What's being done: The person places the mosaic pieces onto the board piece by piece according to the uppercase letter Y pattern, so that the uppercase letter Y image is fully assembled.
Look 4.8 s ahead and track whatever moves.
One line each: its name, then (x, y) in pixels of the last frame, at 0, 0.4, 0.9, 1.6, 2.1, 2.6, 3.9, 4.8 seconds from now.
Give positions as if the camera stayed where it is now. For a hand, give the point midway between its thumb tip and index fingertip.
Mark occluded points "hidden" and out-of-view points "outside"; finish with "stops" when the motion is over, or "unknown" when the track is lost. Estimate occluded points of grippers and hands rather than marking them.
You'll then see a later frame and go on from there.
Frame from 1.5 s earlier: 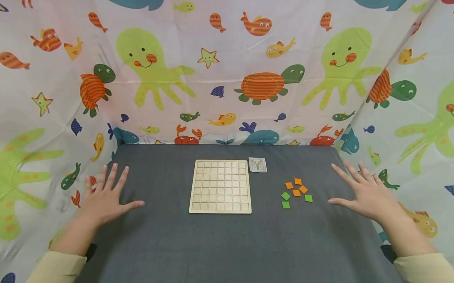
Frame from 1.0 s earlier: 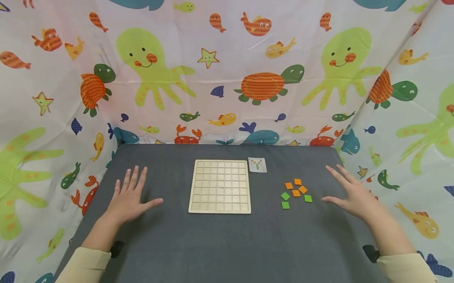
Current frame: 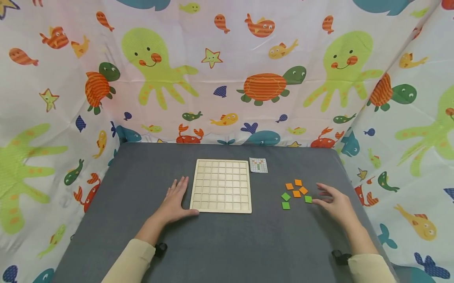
green square mosaic tile: (308, 199) (308, 199) (308, 199) (308, 197) (308, 197) (304, 196) (284, 188) (270, 188)
right hand: (314, 192) (311, 194) (307, 197) (308, 196) (307, 196) (303, 195) (283, 189) (270, 188)

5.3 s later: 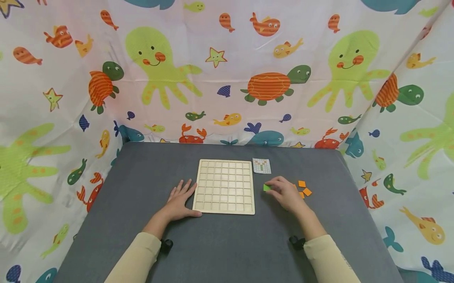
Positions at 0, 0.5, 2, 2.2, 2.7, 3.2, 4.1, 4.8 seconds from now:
green square mosaic tile: (267, 188) (261, 187) (239, 189) (236, 191) (228, 193) (224, 196) stops
right hand: (266, 188) (261, 187) (240, 190) (236, 191) (228, 193) (224, 196) (224, 198) (233, 186)

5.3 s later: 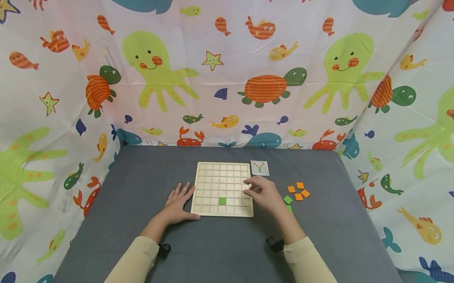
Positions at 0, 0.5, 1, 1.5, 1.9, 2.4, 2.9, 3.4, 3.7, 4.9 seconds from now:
green square mosaic tile: (289, 208) (289, 208) (289, 208) (289, 208) (289, 208) (289, 208) (289, 208) (287, 209) (287, 209) (272, 197)
right hand: (245, 187) (256, 186) (264, 187) (271, 190) (278, 195) (286, 201) (288, 206) (288, 209) (286, 209) (272, 197)

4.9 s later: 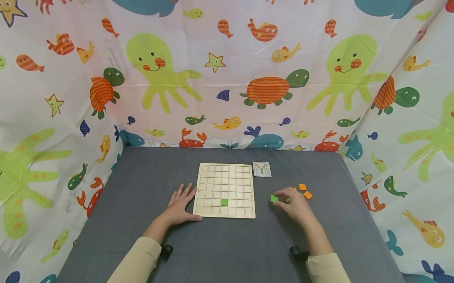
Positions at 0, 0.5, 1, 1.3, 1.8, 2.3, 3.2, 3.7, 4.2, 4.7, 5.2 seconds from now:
green square mosaic tile: (275, 198) (265, 196) (258, 196) (255, 196) (250, 194) (244, 193) (233, 190) (227, 192) (224, 194) stops
right hand: (275, 199) (265, 198) (258, 197) (255, 196) (251, 194) (245, 193) (233, 190) (228, 192) stops

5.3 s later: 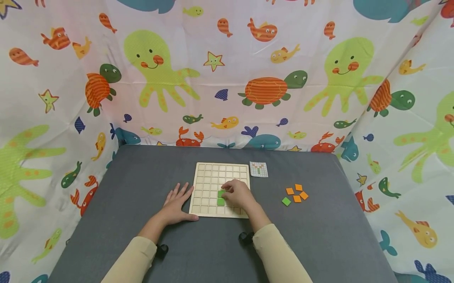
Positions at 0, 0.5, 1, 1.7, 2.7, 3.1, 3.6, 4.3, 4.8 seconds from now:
right hand: (223, 191) (231, 187) (241, 186) (256, 189) (274, 192) (281, 195) (286, 200) stops

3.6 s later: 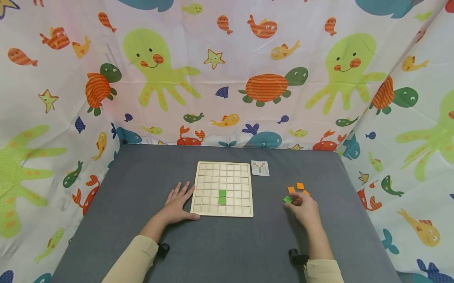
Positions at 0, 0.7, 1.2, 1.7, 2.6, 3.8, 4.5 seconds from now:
green square mosaic tile: (287, 200) (287, 200) (286, 198) (276, 190) (257, 183) (239, 181) (230, 181)
right hand: (288, 199) (288, 200) (287, 197) (277, 189) (257, 184) (240, 181) (230, 181)

